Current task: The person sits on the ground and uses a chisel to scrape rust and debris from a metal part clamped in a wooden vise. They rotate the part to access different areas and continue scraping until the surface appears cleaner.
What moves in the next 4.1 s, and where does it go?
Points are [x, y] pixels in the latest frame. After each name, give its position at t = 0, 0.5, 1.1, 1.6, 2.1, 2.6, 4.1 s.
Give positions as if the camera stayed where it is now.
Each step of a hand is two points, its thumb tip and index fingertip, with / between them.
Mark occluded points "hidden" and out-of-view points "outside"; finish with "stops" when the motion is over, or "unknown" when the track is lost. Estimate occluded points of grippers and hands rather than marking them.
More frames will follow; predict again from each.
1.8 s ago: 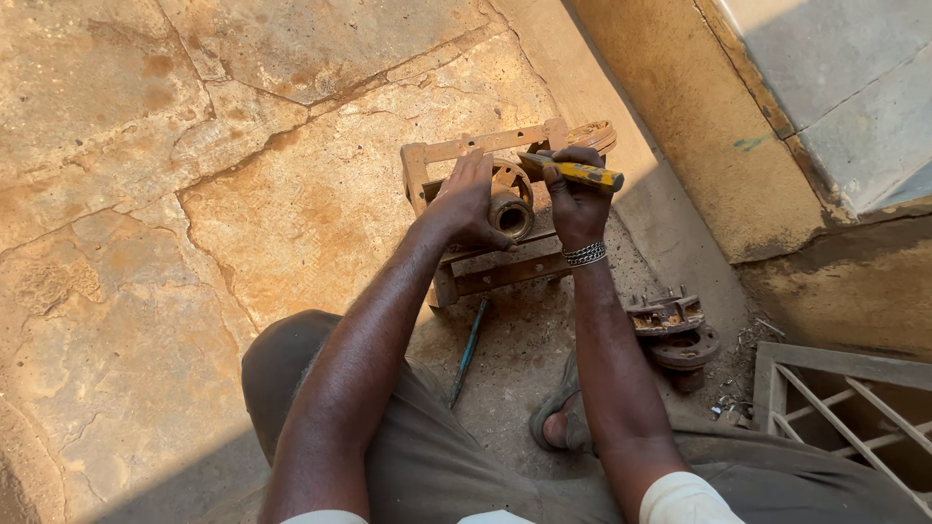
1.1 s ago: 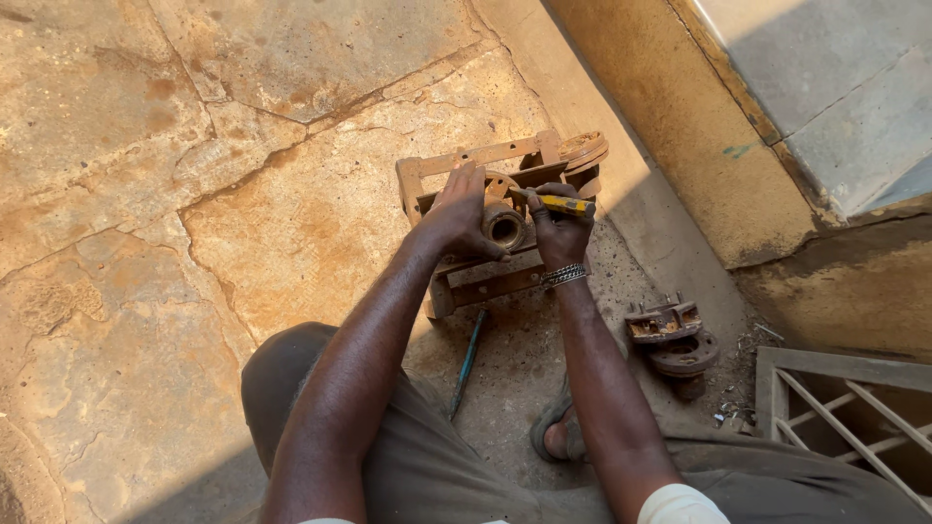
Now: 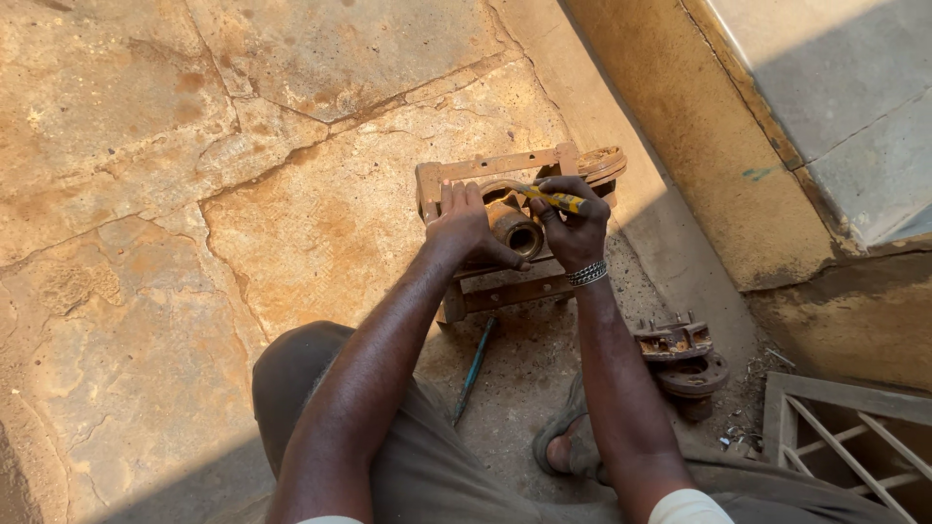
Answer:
yellow chisel: [553, 199] [562, 195] [559, 209] [587, 208] [591, 216] [609, 204] [543, 190]
left hand: [524, 271]/[469, 183] [524, 273]/[477, 183] [503, 269]/[532, 215] [514, 270]/[523, 217] [514, 257]/[524, 220] [513, 226]/[492, 174] [514, 255]/[495, 191]
right hand: [532, 196]/[540, 184] [564, 192]/[572, 185] [556, 198]/[563, 197] [584, 202]/[587, 199] [593, 206]/[595, 203] [601, 198]/[609, 189] [520, 202]/[526, 186]

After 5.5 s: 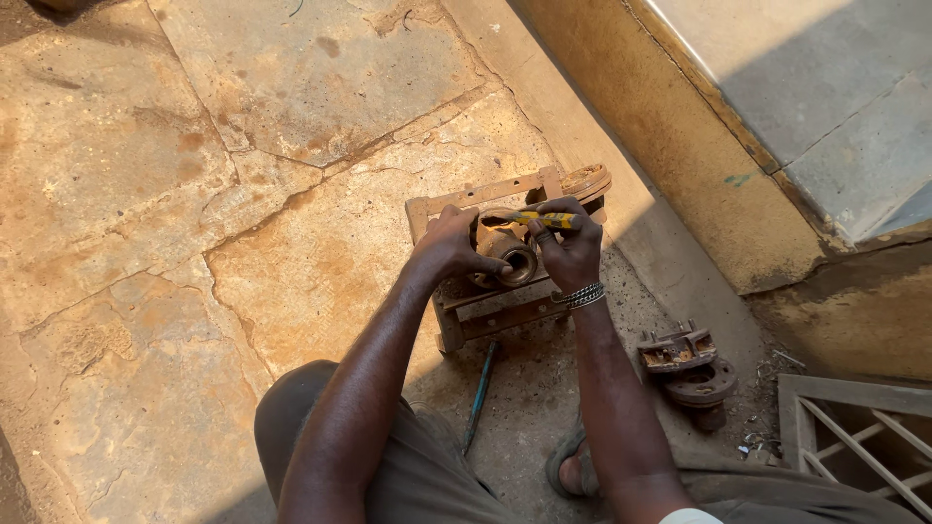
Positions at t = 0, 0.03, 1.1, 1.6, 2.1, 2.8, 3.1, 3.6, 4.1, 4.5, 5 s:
yellow chisel: [539, 218] [531, 219] [536, 221] [536, 224] [570, 215] [547, 223] [557, 225] [557, 222] [553, 221] [570, 228] [618, 209]
left hand: [508, 275]/[488, 213] [508, 276]/[488, 213] [502, 279]/[480, 224] [506, 280]/[481, 221] [502, 281]/[472, 218] [502, 281]/[471, 220] [501, 275]/[470, 214] [505, 273]/[473, 211] [504, 273]/[472, 210] [501, 275]/[476, 207] [493, 292]/[508, 242]
right hand: [522, 222]/[528, 210] [522, 223]/[527, 211] [528, 224]/[536, 217] [532, 219]/[542, 212] [574, 203]/[581, 204] [555, 216]/[561, 213] [565, 213]/[567, 214] [572, 211]/[576, 213] [563, 212]/[570, 211] [573, 217]/[574, 216] [608, 228]/[634, 224]

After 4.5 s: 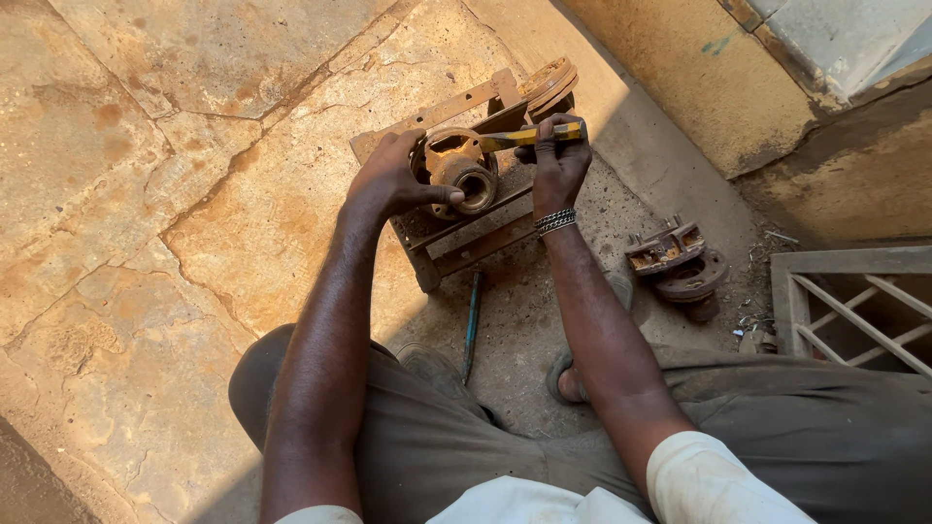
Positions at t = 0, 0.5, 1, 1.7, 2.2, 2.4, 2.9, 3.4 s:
yellow chisel: [533, 135] [576, 103] [709, 201] [644, 205] [582, 201] [559, 159] [537, 141] [525, 140]
rusty flanged metal hub: [460, 173] [450, 191] [429, 206] [221, 357] [283, 356] stops
rusty grooved round metal part: [549, 89] [549, 89] [549, 89] [549, 89] [549, 89] [549, 89] [527, 92] [524, 96]
left hand: [464, 203]/[427, 131] [462, 221]/[466, 164] [448, 206]/[428, 167] [217, 333]/[163, 345] [272, 302]/[231, 277] [369, 221]/[345, 173] [401, 211]/[388, 180] [405, 197]/[395, 174]
right hand: [534, 122]/[536, 120] [566, 128]/[598, 118] [689, 221]/[718, 207] [643, 226]/[646, 206] [583, 217]/[578, 204] [551, 171]/[554, 164] [515, 154]/[535, 131] [501, 162]/[525, 148]

